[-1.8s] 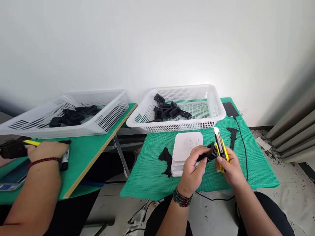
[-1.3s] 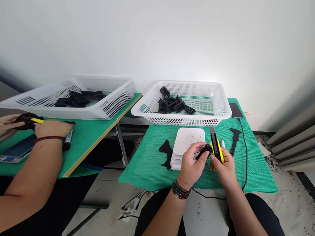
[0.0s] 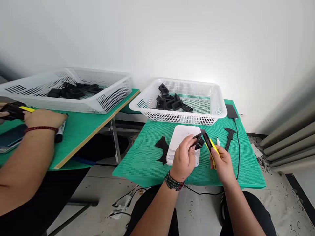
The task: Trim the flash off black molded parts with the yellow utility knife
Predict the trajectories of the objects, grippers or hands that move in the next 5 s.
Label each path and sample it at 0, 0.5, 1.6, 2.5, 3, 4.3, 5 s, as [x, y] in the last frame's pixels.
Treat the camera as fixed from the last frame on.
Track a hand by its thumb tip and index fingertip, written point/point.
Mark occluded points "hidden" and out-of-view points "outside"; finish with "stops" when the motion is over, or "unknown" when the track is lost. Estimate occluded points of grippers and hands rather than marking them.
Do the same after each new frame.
black molded plastic part: [199, 141] [182, 142] [183, 148] [186, 148] [188, 148] [189, 149] [192, 148]
yellow and black utility knife: [210, 147] [211, 148] [223, 149] [218, 149] stops
left hand: [194, 148]/[193, 135] [174, 135]/[173, 131] [173, 138]/[175, 138] [180, 138]/[180, 137] [182, 139]/[183, 137] [185, 139]/[185, 138] [186, 139]/[186, 138]
right hand: [211, 148]/[208, 152] [212, 146]/[211, 152] [226, 145]/[221, 149] [222, 145]/[218, 146] [221, 145]/[217, 144] [218, 146]/[216, 146] [218, 146]/[216, 146]

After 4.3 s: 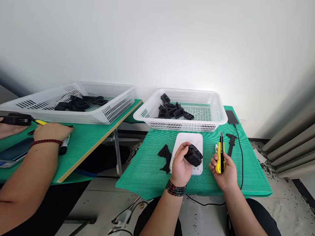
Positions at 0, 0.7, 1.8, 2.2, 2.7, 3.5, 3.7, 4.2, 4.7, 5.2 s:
black molded plastic part: [193, 155] [196, 155] [198, 152] [198, 152] [197, 153] [198, 154] [199, 154] stops
left hand: [189, 146]/[189, 145] [190, 146]/[190, 145] [190, 146]/[191, 143] [191, 146]/[192, 144] [190, 145]/[191, 144] [192, 146]/[192, 144] [192, 146]/[192, 144] [193, 147]/[192, 144] [195, 149]/[192, 145] [197, 150]/[193, 146]

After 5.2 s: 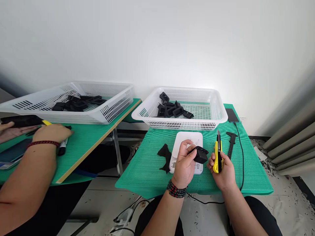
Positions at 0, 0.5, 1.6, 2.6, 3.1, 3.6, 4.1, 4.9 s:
black molded plastic part: [200, 155] [204, 157] [205, 155] [206, 157] [206, 158] [205, 158] [206, 158] [203, 156]
yellow and black utility knife: [218, 153] [218, 154] [217, 152] [216, 153] [216, 152] [214, 153] [213, 153] [212, 154]
left hand: [197, 150]/[192, 145] [199, 150]/[198, 146] [198, 150]/[199, 145] [199, 153]/[199, 151] [199, 154]/[198, 152] [198, 153]/[199, 151] [199, 153]/[201, 149] [194, 149]/[195, 145]
right hand: [219, 150]/[218, 152] [219, 151]/[217, 153] [214, 151]/[216, 152] [216, 150]/[214, 151] [216, 150]/[214, 151] [214, 150]/[212, 152] [215, 150]/[212, 154] [213, 150]/[209, 154]

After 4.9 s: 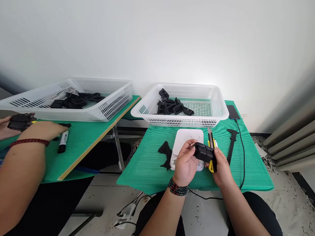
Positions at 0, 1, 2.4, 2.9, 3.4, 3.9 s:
left hand: [195, 147]/[195, 142] [193, 149]/[194, 148] [199, 150]/[201, 149] [199, 151]/[201, 148] [198, 149]/[199, 146] [198, 148]/[198, 144]
right hand: [214, 147]/[210, 150] [209, 152]/[208, 150] stops

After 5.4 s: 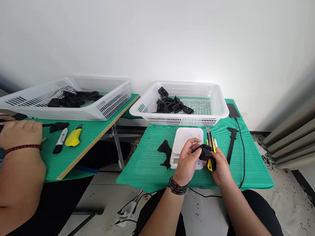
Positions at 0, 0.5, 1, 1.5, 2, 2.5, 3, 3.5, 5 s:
left hand: [202, 148]/[200, 142] [203, 149]/[203, 146] [203, 148]/[202, 145] [201, 147]/[201, 145] [203, 148]/[202, 145] [203, 149]/[203, 145] [204, 148]/[203, 146] [204, 148]/[203, 145] [204, 148]/[199, 153]

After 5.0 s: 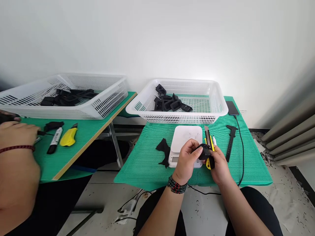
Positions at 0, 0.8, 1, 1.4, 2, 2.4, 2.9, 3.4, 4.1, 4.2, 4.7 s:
black molded plastic part: [204, 151] [204, 151] [204, 151] [204, 152] [204, 151] [203, 150] [203, 150] [202, 149] [191, 137] [191, 137] [194, 137]
yellow and black utility knife: [209, 148] [209, 148] [209, 148] [209, 148] [208, 148] [209, 149] [208, 149] [209, 149] [206, 153] [203, 154] [204, 155]
left hand: [203, 146]/[198, 151] [203, 146]/[196, 151] [203, 146]/[194, 152] [203, 147]/[198, 149] [203, 146]/[194, 152] [201, 145]/[197, 150] [202, 145]/[196, 152] [202, 144]/[191, 154] [186, 137]/[184, 137] [188, 138]/[185, 136] [190, 143]/[188, 141]
right hand: [208, 149]/[207, 149] [208, 149]/[207, 148] [207, 149]/[207, 148] [207, 149]/[207, 148] [207, 149]/[207, 148] [207, 149]/[206, 147] [207, 149]/[206, 147] [207, 149]/[207, 147] [208, 151]/[203, 151] [206, 154]/[200, 153] [207, 156]/[201, 154]

